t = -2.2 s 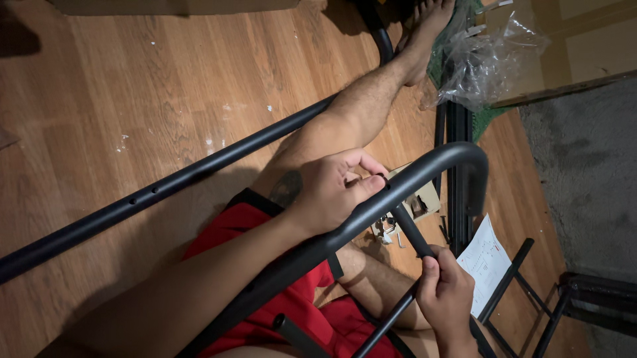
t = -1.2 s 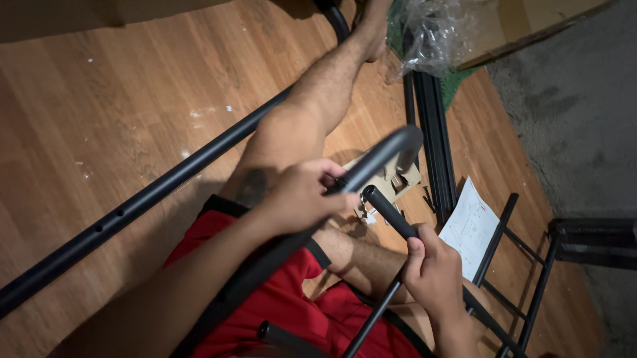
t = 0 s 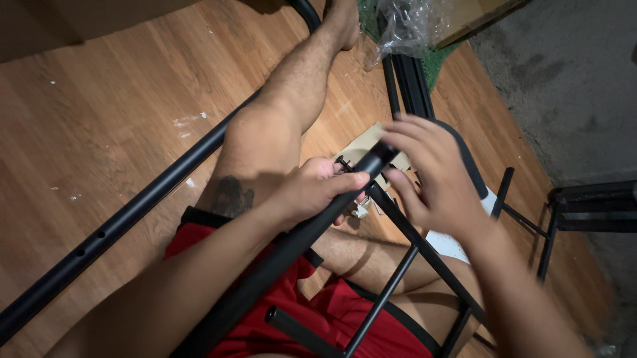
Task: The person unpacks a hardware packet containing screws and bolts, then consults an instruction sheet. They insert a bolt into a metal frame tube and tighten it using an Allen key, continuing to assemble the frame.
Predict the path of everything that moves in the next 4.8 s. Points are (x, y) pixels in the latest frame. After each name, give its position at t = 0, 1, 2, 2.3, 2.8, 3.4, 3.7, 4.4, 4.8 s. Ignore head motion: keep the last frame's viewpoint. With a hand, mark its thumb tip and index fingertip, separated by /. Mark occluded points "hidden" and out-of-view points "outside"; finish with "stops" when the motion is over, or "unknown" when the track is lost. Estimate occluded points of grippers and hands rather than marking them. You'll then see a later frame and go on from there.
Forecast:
curved black metal tube: (328, 214) (314, 206) (317, 206) (320, 205) (318, 209) (322, 209) (320, 213) (313, 218) (315, 218)
left hand: (365, 176)/(363, 186) (348, 150)/(349, 150) (351, 154)/(351, 150) (348, 153)/(353, 148) (357, 153)/(355, 157) (355, 155)/(355, 160) (354, 156)/(354, 160) (349, 160)/(349, 161) (345, 163)/(349, 159)
right hand: (394, 175)/(384, 140) (374, 168)/(362, 163) (374, 173)/(354, 141) (372, 171)/(347, 135) (434, 148)/(442, 156) (385, 209)/(386, 210) (390, 209)/(393, 203) (344, 135)/(339, 125) (338, 144)/(330, 138)

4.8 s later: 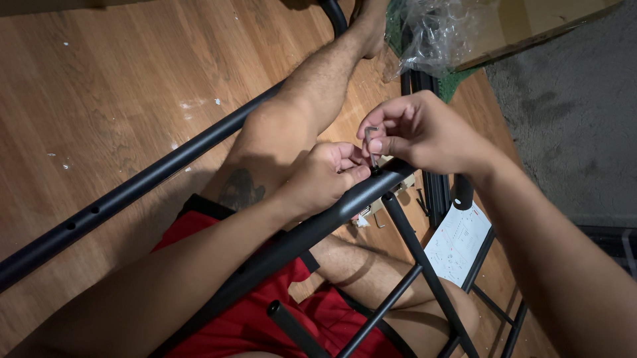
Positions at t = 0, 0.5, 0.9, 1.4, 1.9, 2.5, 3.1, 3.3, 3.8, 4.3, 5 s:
silver Allen key: (370, 144) (364, 145) (361, 146) (368, 156) (369, 154) (365, 146) (363, 146) (359, 147) (356, 137) stops
left hand: (370, 169)/(374, 166) (368, 170)/(372, 165) (368, 170)/(369, 166) (370, 172)/(375, 167) (384, 186)/(384, 174) (383, 188)/(384, 175) (383, 189)/(384, 177) (382, 187)/(381, 178) (379, 186)/(383, 173) (380, 186)/(383, 174) (381, 186)/(382, 179)
right hand: (370, 149)/(363, 142) (365, 150)/(355, 145) (367, 156)/(357, 151) (372, 149)/(357, 145) (371, 139)/(363, 135) (346, 136)/(349, 134) (347, 135)/(345, 140) (344, 134)/(338, 138) (356, 153)/(351, 156) (356, 157)/(360, 154) (354, 157)/(358, 151)

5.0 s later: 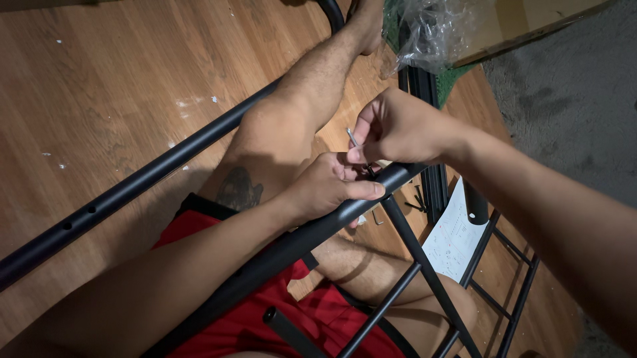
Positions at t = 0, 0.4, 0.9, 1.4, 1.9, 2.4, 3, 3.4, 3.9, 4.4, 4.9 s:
left hand: (381, 189)/(382, 181) (380, 189)/(381, 182) (379, 184)/(372, 179) (367, 182)/(371, 189) (377, 181)/(376, 184) (377, 183)/(376, 185) (373, 178)/(373, 174) (375, 183)/(371, 177) (378, 191)/(373, 179) (361, 166)/(360, 155) (350, 127)/(338, 146)
right hand: (353, 159)/(357, 152) (356, 158)/(345, 156) (357, 159)/(352, 154) (357, 158)/(352, 154) (351, 157)/(348, 155) (351, 158)/(354, 155) (347, 160)/(368, 155) (362, 160)/(354, 153) (359, 160)/(350, 154) (356, 160)/(353, 153) (379, 165)/(374, 162)

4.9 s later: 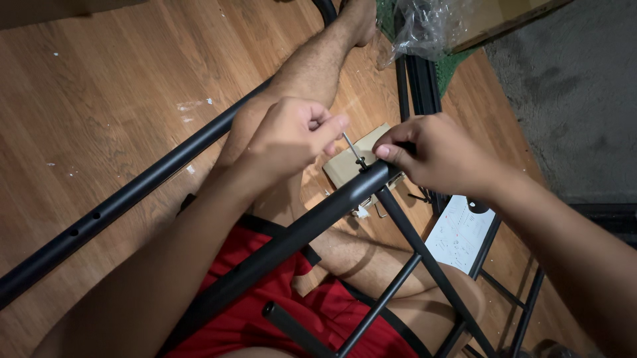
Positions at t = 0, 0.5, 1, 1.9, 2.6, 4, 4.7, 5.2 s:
curved black metal tube: (324, 214) (327, 214) (326, 212) (321, 217) (319, 218) (315, 213) (312, 211) (306, 214)
black bolt with washer: (361, 163) (365, 167) (368, 169) (369, 171) (360, 169) (382, 175) (376, 170) (376, 170)
silver Allen key: (349, 143) (355, 147) (356, 150) (360, 155) (347, 151) (373, 156) (367, 149) (367, 149)
left hand: (346, 120)/(336, 140) (347, 126)/(337, 132) (360, 123)/(332, 144) (340, 141)/(336, 141) (346, 126)/(330, 144) (341, 130)/(350, 126) (247, 200)/(263, 195) (246, 181)/(257, 182)
right hand: (378, 156)/(374, 153) (392, 157)/(387, 141) (393, 150)/(400, 159) (389, 142)/(405, 166) (389, 142)/(403, 165) (390, 141)/(408, 167) (386, 144)/(400, 163) (565, 215)/(545, 230)

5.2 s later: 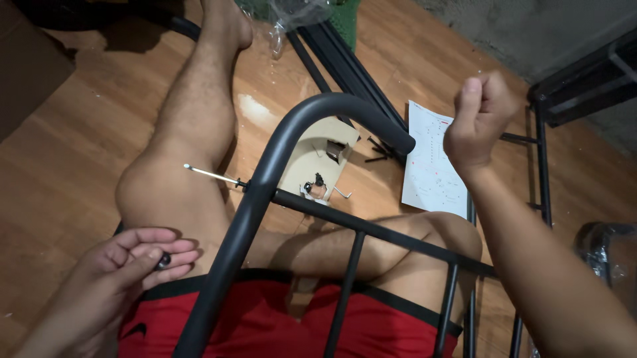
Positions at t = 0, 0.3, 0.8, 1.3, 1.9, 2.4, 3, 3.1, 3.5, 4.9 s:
long black bolt: hidden hidden (374, 185) (190, 232) (162, 255) (137, 276) (138, 281) (137, 280) (130, 286) (156, 307)
small black curved washer: (163, 261) (161, 254) (148, 246) (124, 300) (122, 285) (127, 282) (132, 278) (132, 275) (124, 278) (137, 301)
left hand: (158, 247)/(176, 238) (150, 237)/(179, 225) (171, 236)/(186, 225) (158, 275)/(162, 269) (153, 282)/(140, 267) (145, 280)/(143, 275) (120, 290)/(122, 280) (121, 290)/(122, 279) (113, 286)/(110, 272) (131, 313)/(133, 300)
right hand: (460, 85)/(455, 109) (376, 162)/(380, 152) (379, 183)/(374, 182) (221, 232)/(217, 233) (181, 243)/(155, 257) (150, 285)/(124, 277) (113, 268)/(102, 268) (114, 262)/(107, 259) (129, 275)/(119, 275) (201, 255)/(199, 276)

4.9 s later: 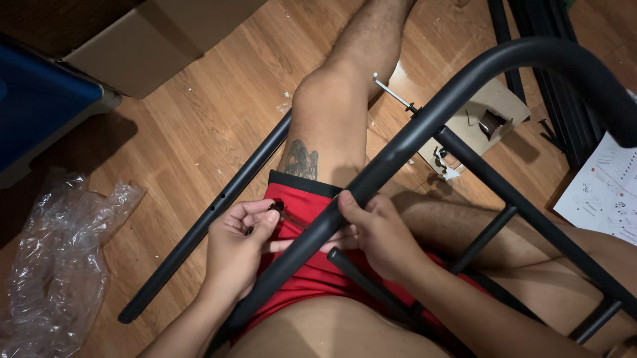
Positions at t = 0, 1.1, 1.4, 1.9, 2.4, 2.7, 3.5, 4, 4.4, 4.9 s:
black ladder-like metal frame: (483, 241) (475, 244) (475, 244) (475, 246) (467, 251) (469, 249) (476, 246) (475, 249) stops
long black bolt: (289, 217) (296, 223) (307, 223) (309, 222) (308, 222) (305, 226) (303, 225) (311, 218) stops
small black curved washer: (278, 206) (285, 211) (303, 218) (304, 216) (304, 214) (300, 222) (297, 219) (308, 212) stops
left hand: (273, 213)/(275, 204) (285, 217)/(287, 208) (303, 224)/(303, 216) (303, 222)/(301, 214) (302, 220)/(303, 212) (300, 229)/(293, 223) (298, 225)/(291, 219) (308, 214)/(305, 210) (306, 212)/(302, 209) (306, 213)/(298, 212)
right hand: (343, 191)/(332, 208) (354, 194)/(334, 216) (356, 191)/(337, 216) (354, 197)/(343, 222) (336, 263)/(329, 251) (340, 261)/(330, 252) (348, 268)/(333, 239) (349, 261)/(338, 251) (347, 261)/(339, 255) (349, 262)/(339, 258)

